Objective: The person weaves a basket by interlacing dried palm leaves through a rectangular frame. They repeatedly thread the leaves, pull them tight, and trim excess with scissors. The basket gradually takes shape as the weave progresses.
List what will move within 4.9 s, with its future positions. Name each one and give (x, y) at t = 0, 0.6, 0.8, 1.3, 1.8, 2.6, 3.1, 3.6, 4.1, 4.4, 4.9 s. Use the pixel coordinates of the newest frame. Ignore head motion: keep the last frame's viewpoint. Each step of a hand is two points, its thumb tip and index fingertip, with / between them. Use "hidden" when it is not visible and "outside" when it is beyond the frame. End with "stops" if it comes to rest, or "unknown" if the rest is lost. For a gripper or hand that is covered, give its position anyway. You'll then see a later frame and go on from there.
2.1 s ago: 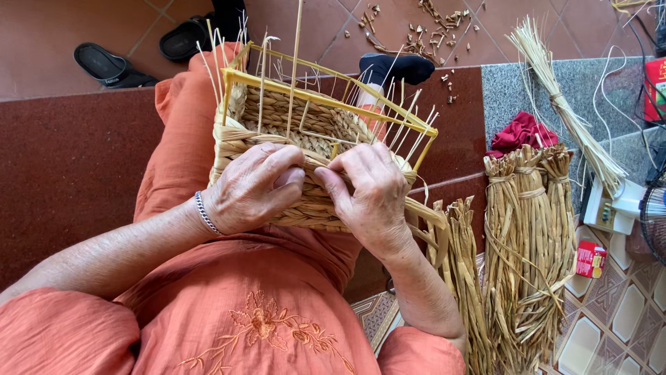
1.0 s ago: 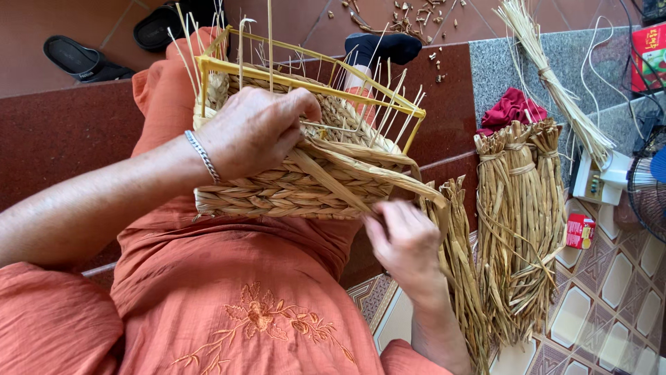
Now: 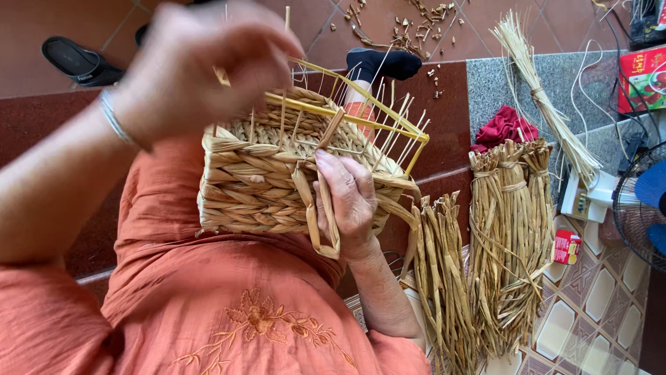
woven basket with yellow frame: (304, 161) (301, 123) (316, 114) (342, 122) (357, 123) (363, 129) (396, 160) (393, 203) (400, 206) (419, 224) (397, 233)
dried palm leaf strand: (325, 245) (323, 210) (341, 194) (336, 95) (397, 113) hidden hidden hidden hidden hidden hidden
left hand: (269, 80)/(282, 61) (299, 107)/(311, 115) (315, 104)/(324, 117) (331, 54)/(326, 37) (387, 119)/(385, 117) (405, 128)/(417, 131) (428, 157)/(430, 143) (392, 210)/(405, 193) (409, 198)/(410, 196) (455, 212)/(468, 202) (380, 249)/(402, 233)
right hand: (316, 177)/(323, 165) (307, 129)/(315, 118) (319, 126)/(334, 109) (339, 146)/(348, 127) (359, 142)/(373, 121) (417, 135)/(426, 121) (429, 164)/(436, 154) (439, 205)/(448, 199) (449, 211)/(456, 206) (455, 215)/(463, 209) (413, 231)/(414, 229)

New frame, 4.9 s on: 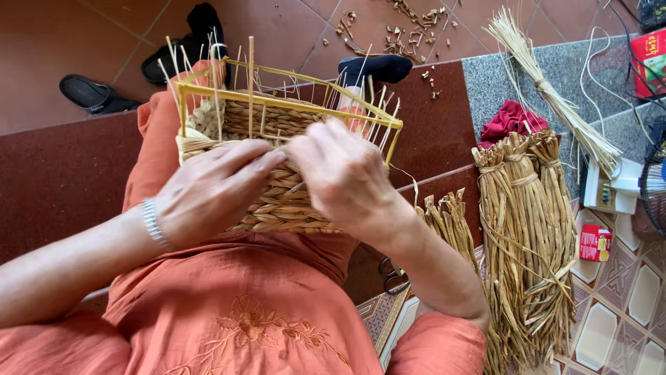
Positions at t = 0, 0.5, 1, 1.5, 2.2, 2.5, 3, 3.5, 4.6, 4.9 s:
woven basket with yellow frame: (281, 154) (272, 140) (265, 141) (272, 146) (284, 140) (288, 144) (283, 144) (282, 147) (306, 144) (319, 138)
left hand: (267, 181)/(285, 151) (261, 160)/(285, 141) (296, 140)/(280, 135) (289, 159)/(318, 141) (317, 162)/(330, 140) (311, 170)/(318, 160) (328, 140)/(326, 116) (328, 137)/(331, 126) (362, 184)/(366, 160) (368, 168)/(391, 121)
right hand: (304, 150)/(304, 147) (332, 188)/(350, 195) (385, 186)/(402, 189) (340, 194)/(346, 183) (354, 162)/(368, 146) (341, 155)/(370, 156) (360, 170)/(384, 162) (395, 164)/(398, 146) (428, 154)/(421, 144) (436, 141)/(428, 134)

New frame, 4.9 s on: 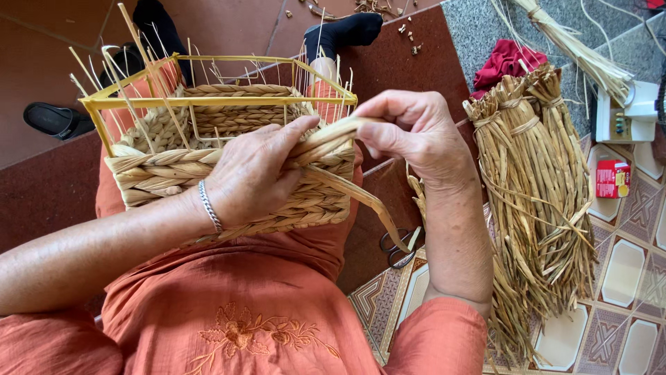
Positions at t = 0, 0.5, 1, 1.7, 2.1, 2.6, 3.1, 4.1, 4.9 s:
woven basket with yellow frame: (231, 151) (231, 160) (233, 164) (243, 165) (243, 159) (235, 152) (236, 157) (250, 165) (251, 164)
left hand: (300, 171)/(312, 114) (295, 170)/(324, 134) (298, 177)/(326, 154) (304, 170)/(309, 162) (311, 140)/(306, 138) (295, 134)/(304, 136) (305, 139)/(309, 136) (337, 183)/(323, 167) (322, 174)/(335, 164)
right hand: (365, 129)/(357, 121) (358, 152)/(355, 141) (333, 151)/(348, 142) (328, 160)/(357, 167) (331, 160)/(351, 169) (326, 158)/(353, 152) (354, 144)/(360, 138) (364, 145)/(375, 140) (338, 153)/(364, 154)

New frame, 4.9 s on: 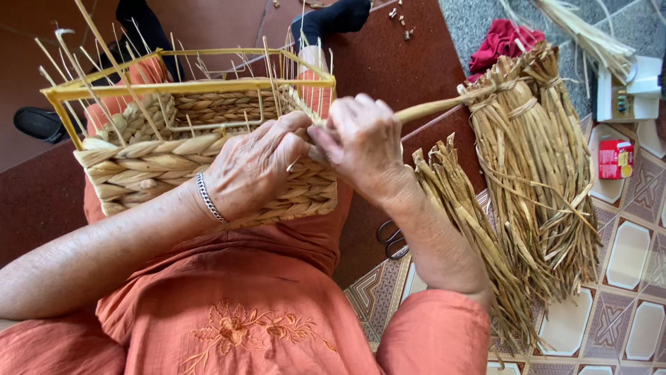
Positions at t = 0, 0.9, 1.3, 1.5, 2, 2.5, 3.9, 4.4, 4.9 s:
woven basket with yellow frame: (210, 146) (219, 145) (208, 141) (210, 145) (223, 154) (223, 152) (238, 120) (203, 125) (187, 125)
left hand: (290, 154)/(302, 142) (326, 134)/(304, 111) (319, 135)/(311, 120) (341, 146)/(330, 110) (330, 118)/(321, 114) (331, 153)/(325, 144) (100, 70)/(122, 72) (78, 84)/(84, 62) unknown
right hand: (309, 132)/(336, 131) (352, 133)/(350, 114) (355, 122)/(357, 111) (360, 112)/(367, 100) (349, 123)/(346, 113) (343, 108)/(355, 100) (427, 109)/(400, 111) (426, 153)/(402, 146) (394, 246)/(399, 247)

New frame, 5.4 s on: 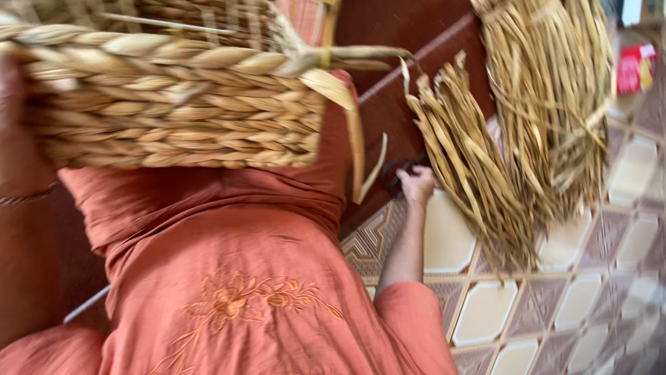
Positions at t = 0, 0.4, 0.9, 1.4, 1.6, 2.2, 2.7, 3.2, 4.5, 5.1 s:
woven basket with yellow frame: (183, 59) (167, 61) (145, 47) outside outside outside outside outside outside outside
black metal scissors: (401, 175) (414, 182) (293, 142) (277, 102) (275, 89) (268, 99) (262, 106) (184, 60) outside (157, 91)
right hand: (393, 161)/(414, 159) (417, 170)/(413, 166) (335, 145)/(273, 142) (289, 78)/(258, 114) (290, 52)/(250, 103) (267, 85)/(251, 112) (267, 99)/(245, 111) (188, 127)/outside outside (180, 142)/(125, 44)

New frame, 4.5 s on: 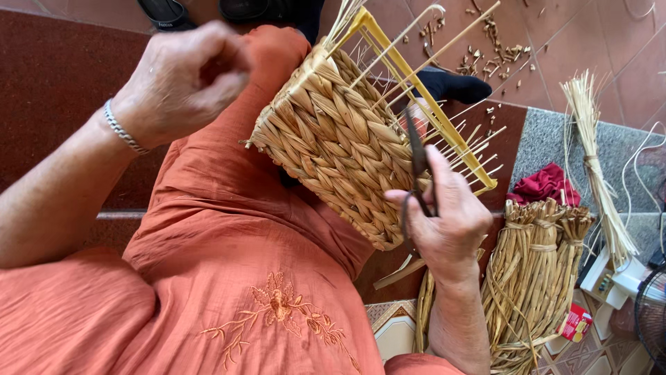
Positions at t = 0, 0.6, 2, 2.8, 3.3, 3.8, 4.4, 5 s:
woven basket with yellow frame: (354, 141) (362, 144) (362, 133) (324, 111) (324, 107) (326, 108) (322, 101) (303, 88)
black metal scissors: (419, 175) (367, 213) (332, 186) (245, 184) (252, 183) (287, 194) (281, 192) (300, 201)
left hand: (245, 73)/(243, 67) (223, 87)/(218, 89) (273, 116)/(270, 112) (216, 128)/(218, 134) (210, 128)/(210, 139) (245, 127)/(243, 133) (238, 124)/(229, 108) (231, 115)/(224, 85)
right hand: (399, 184)/(432, 145) (350, 238)/(380, 193) (318, 208)/(341, 161) (223, 193)/(244, 165) (231, 190)/(247, 163) (281, 204)/(277, 181) (277, 205)/(273, 188) (300, 210)/(292, 191)

